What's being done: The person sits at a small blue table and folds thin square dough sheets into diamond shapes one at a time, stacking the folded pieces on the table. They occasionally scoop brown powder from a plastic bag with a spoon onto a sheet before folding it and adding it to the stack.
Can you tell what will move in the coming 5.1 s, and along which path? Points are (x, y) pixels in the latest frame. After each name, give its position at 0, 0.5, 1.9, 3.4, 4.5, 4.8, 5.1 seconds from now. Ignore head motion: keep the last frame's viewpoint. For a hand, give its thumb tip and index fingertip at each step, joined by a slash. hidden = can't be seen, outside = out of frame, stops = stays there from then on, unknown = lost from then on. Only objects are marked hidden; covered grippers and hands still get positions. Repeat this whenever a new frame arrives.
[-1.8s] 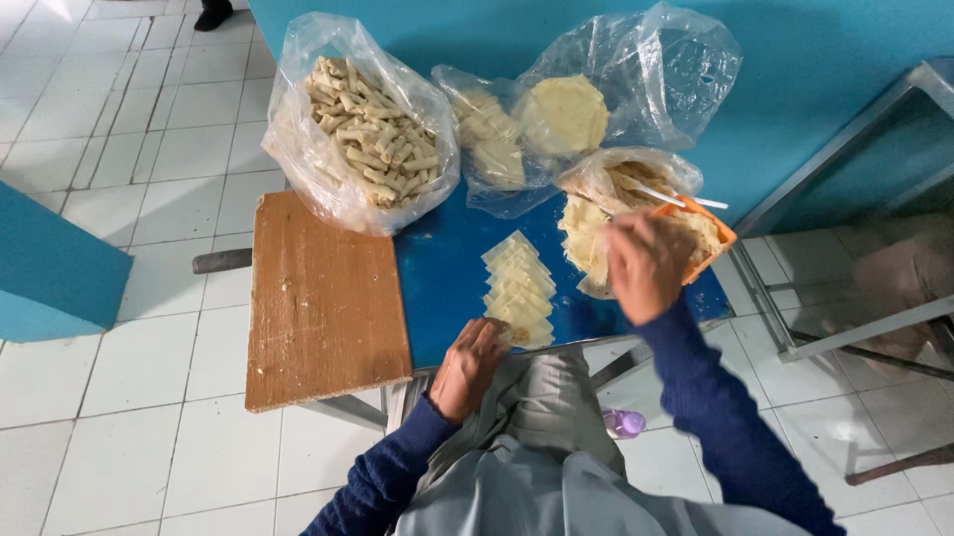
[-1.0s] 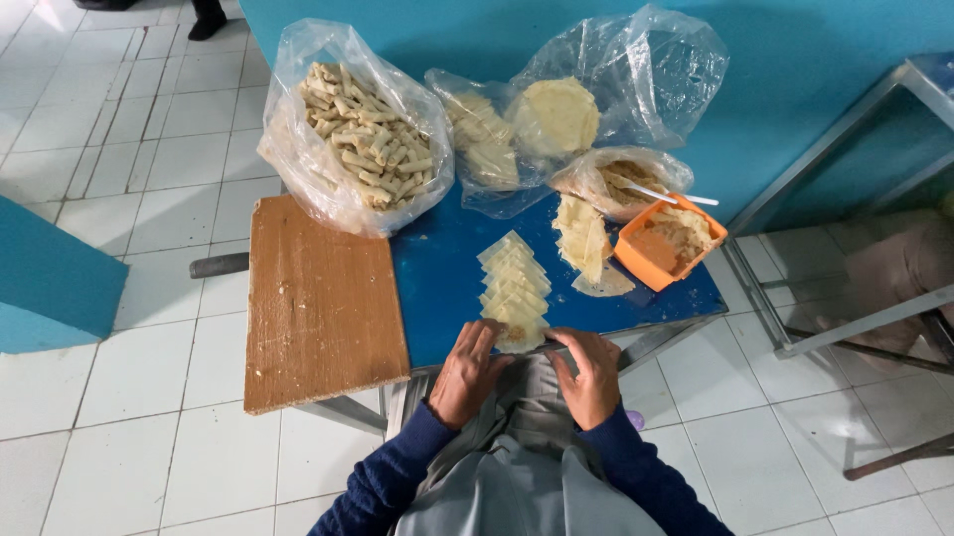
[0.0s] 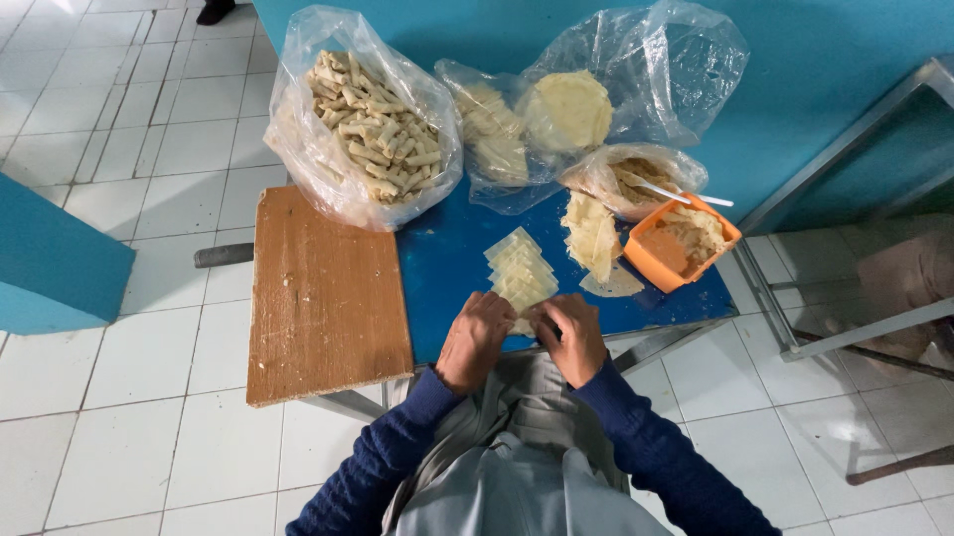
white plastic spoon: (660, 191) (660, 191) (660, 191) (660, 191) (660, 169) (660, 185) (657, 178)
thin pale dough sheet: (523, 322) (516, 328) (517, 323) (498, 252) hidden hidden hidden
left hand: (506, 328)/(509, 324) (502, 339)/(512, 325) (510, 329)/(510, 323) (521, 359)/(525, 323) stops
right hand: (536, 321)/(532, 311) (527, 335)/(530, 324) (526, 331)/(528, 319) (505, 254)/(500, 242) (670, 159)/(663, 164) (659, 175)/(654, 176) (666, 179)/(658, 167)

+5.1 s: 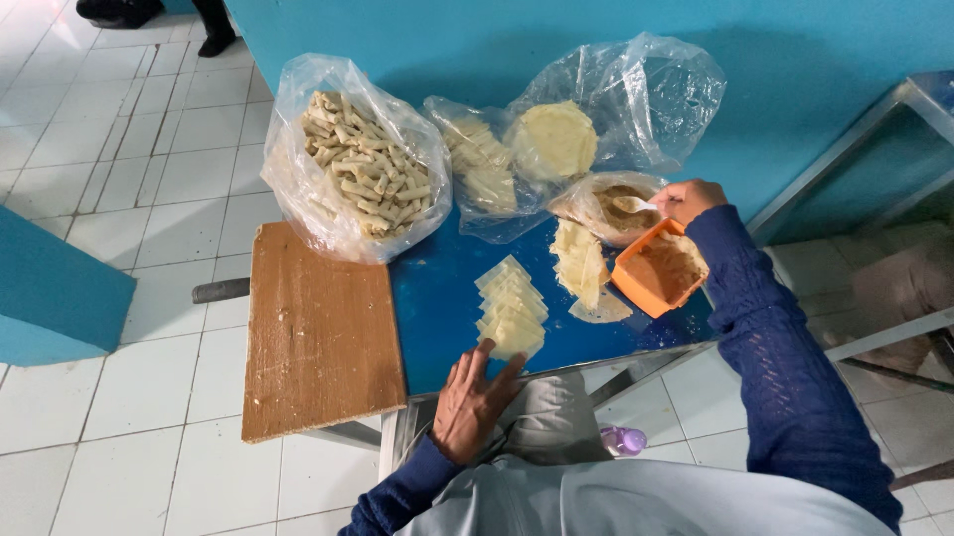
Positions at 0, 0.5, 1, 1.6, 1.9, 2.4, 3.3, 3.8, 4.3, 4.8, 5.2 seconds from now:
white plastic spoon: (641, 205) (550, 315) (537, 339) (634, 230) (635, 210) stops
left hand: (512, 388)/(520, 356) (489, 352)/(476, 339) (486, 352)/(476, 353) (502, 349)/(493, 338) (493, 354)/(487, 337) (493, 357)/(484, 329) (514, 357)/(498, 330) (502, 337)/(502, 337) (503, 345)/(505, 339) (499, 329)/(498, 328) (496, 365)/(497, 340)
right hand: (651, 205)/(643, 194) (565, 315)/(560, 311) (559, 347)/(546, 336) (647, 239)/(639, 229) (596, 247)/(584, 240) (543, 343)/(543, 333) (534, 351)/(528, 339) (524, 330)/(524, 322) (521, 342)/(519, 330) (518, 337)/(515, 324) (526, 337)/(504, 315)

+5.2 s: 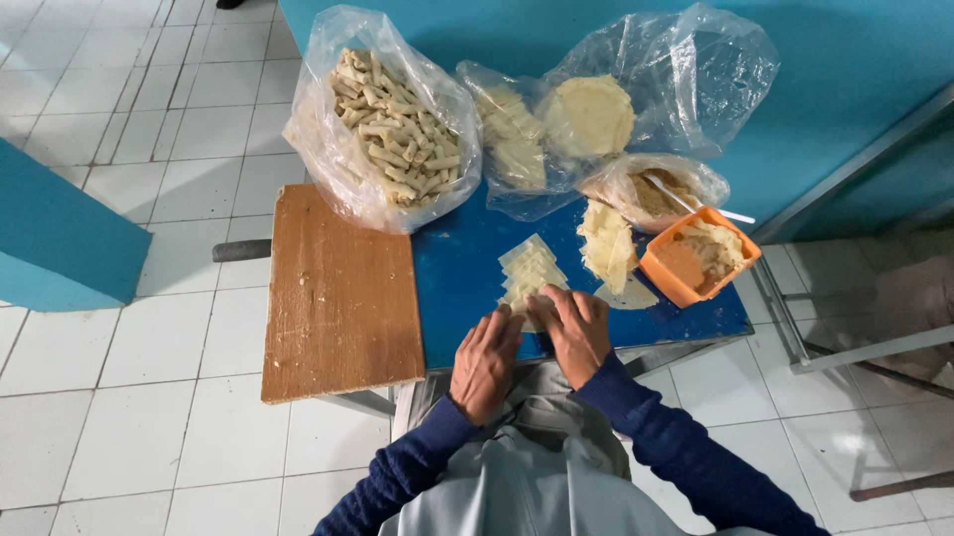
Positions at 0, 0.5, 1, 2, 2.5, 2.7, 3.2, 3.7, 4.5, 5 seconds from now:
white plastic spoon: (671, 194) (671, 194) (671, 194) (659, 183) (666, 206) (676, 201) (579, 285) (558, 307) (652, 237) (664, 195)
left hand: (516, 344)/(518, 320) (525, 352)/(524, 321) (524, 354)/(530, 323) (527, 352)/(533, 321) (525, 353)/(534, 320) (522, 352)/(532, 320) (509, 328)/(493, 313) (507, 320)/(500, 319) (526, 326)/(518, 311) (516, 324)/(520, 313)
right hand: (547, 319)/(528, 295) (530, 300)/(519, 290) (558, 147)/(546, 140) (666, 178)/(658, 183) (672, 199)/(667, 200) (684, 195)/(680, 193) (593, 286)/(588, 281) (578, 307)/(565, 302) (665, 243)/(661, 236) (601, 280)/(589, 277)

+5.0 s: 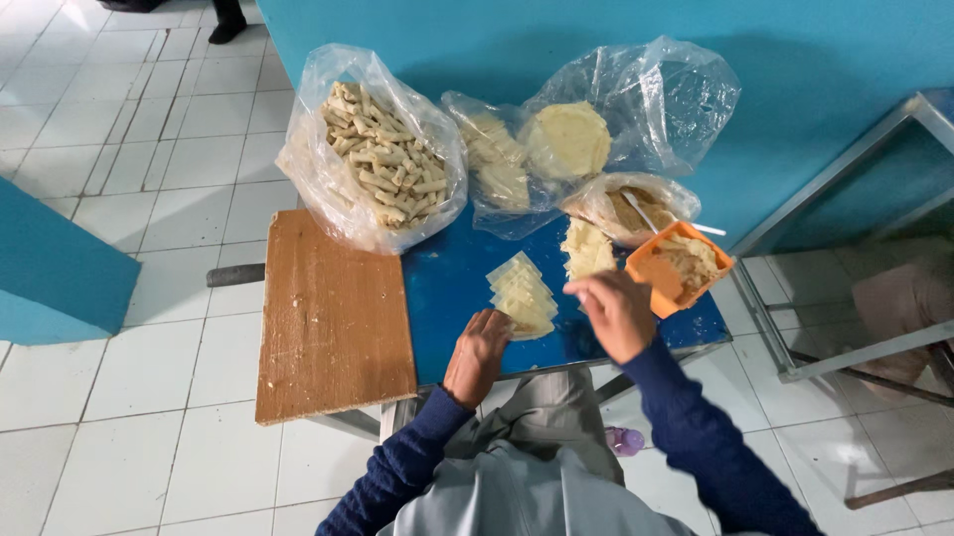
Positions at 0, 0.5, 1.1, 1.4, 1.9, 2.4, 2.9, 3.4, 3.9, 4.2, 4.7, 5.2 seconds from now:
thin pale dough sheet: (526, 320) (525, 323) (521, 313) (519, 325) (518, 318) (521, 314) (516, 300) hidden hidden hidden hidden hidden
left hand: (505, 338)/(508, 327) (508, 338)/(510, 329) (510, 322)/(509, 316) (519, 327)/(513, 320) (515, 318)/(510, 311) (506, 322)/(505, 304) (515, 348)/(513, 321) stops
right hand: (584, 292)/(572, 290) (534, 344)/(540, 320) (530, 320)/(531, 310) (525, 328)/(524, 319) (524, 322)/(526, 315) (543, 330)/(527, 307) (527, 303)/(512, 284) (501, 182)/(492, 152) (632, 222)/(645, 202) (656, 202)/(655, 194) (661, 198)/(655, 201) (667, 212)/(658, 210)

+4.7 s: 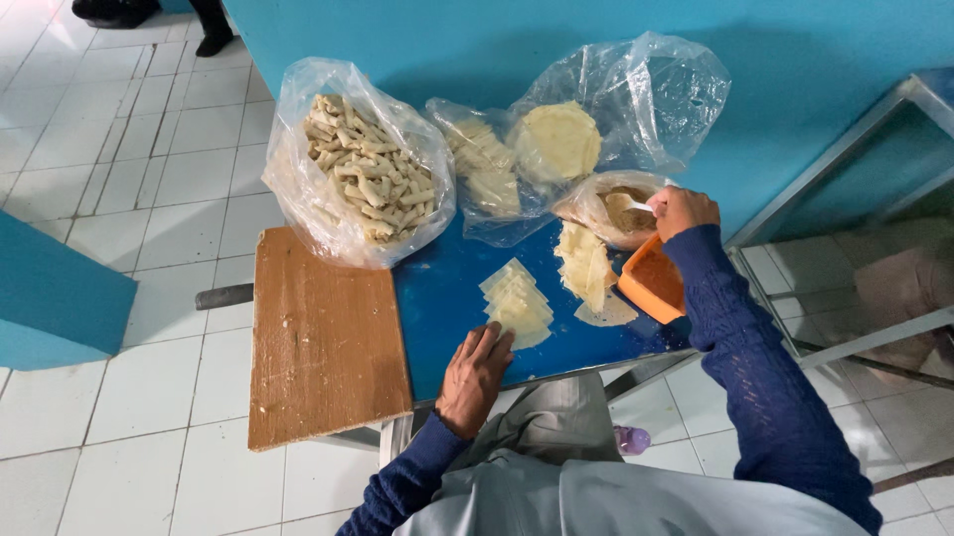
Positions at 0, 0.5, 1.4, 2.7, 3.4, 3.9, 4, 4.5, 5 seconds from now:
white plastic spoon: (638, 205) (638, 214) (565, 288) (631, 220) stops
left hand: (509, 359)/(510, 331) (508, 358)/(510, 337) (498, 340)/(483, 332) (494, 336)/(492, 323) (497, 329)/(495, 320) (516, 355)/(513, 332) (510, 332)/(510, 328) (510, 338)/(511, 325) (507, 321)/(510, 320)
right hand: (654, 197)/(649, 200) (661, 212)/(651, 209) (589, 290)/(584, 284) (571, 301)/(564, 296) (542, 331)/(541, 324) (534, 328)/(533, 322) (533, 317)/(536, 314) (526, 327)/(526, 319) (525, 317)/(518, 313)

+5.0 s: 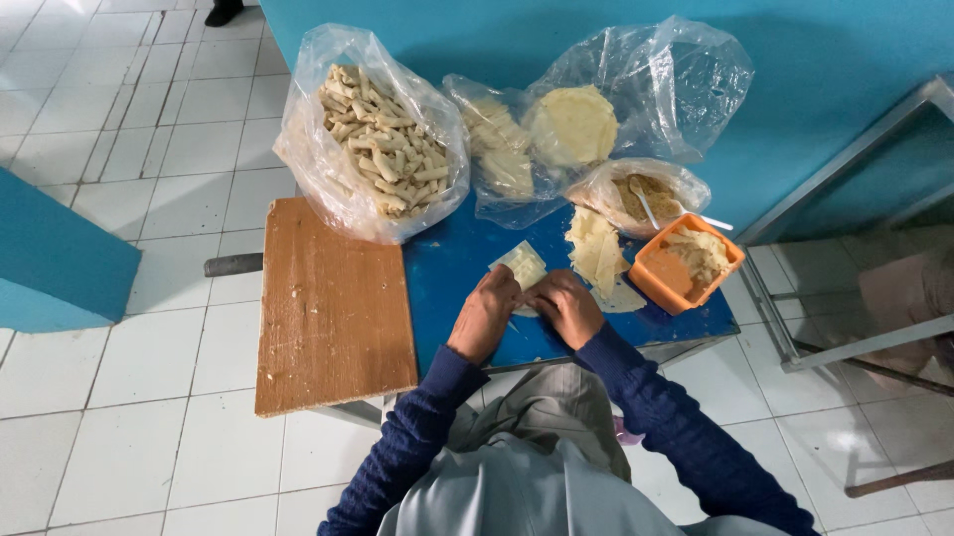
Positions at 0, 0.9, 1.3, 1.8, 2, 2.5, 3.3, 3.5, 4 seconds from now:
white plastic spoon: (647, 207) (647, 207) (647, 207) (647, 207) (647, 207) (641, 193) (660, 208) (661, 205) (572, 267)
thin pale dough sheet: (526, 301) (526, 293) (519, 278) (484, 206) hidden hidden hidden hidden hidden
left hand: (516, 303)/(519, 301) (514, 323)/(518, 299) (520, 330)/(521, 304) (518, 327)/(521, 303) (519, 327)/(521, 302) (520, 328)/(523, 303) (520, 326)/(523, 304) (519, 327)/(524, 305) (505, 308)/(492, 298)
right hand: (533, 300)/(527, 295) (544, 296)/(527, 265) (536, 279)/(523, 270) (500, 201)/(489, 191) (518, 156)/(509, 146) (641, 200)/(650, 187) (673, 202)/(666, 202) (679, 201)/(669, 197) (591, 266)/(586, 262)

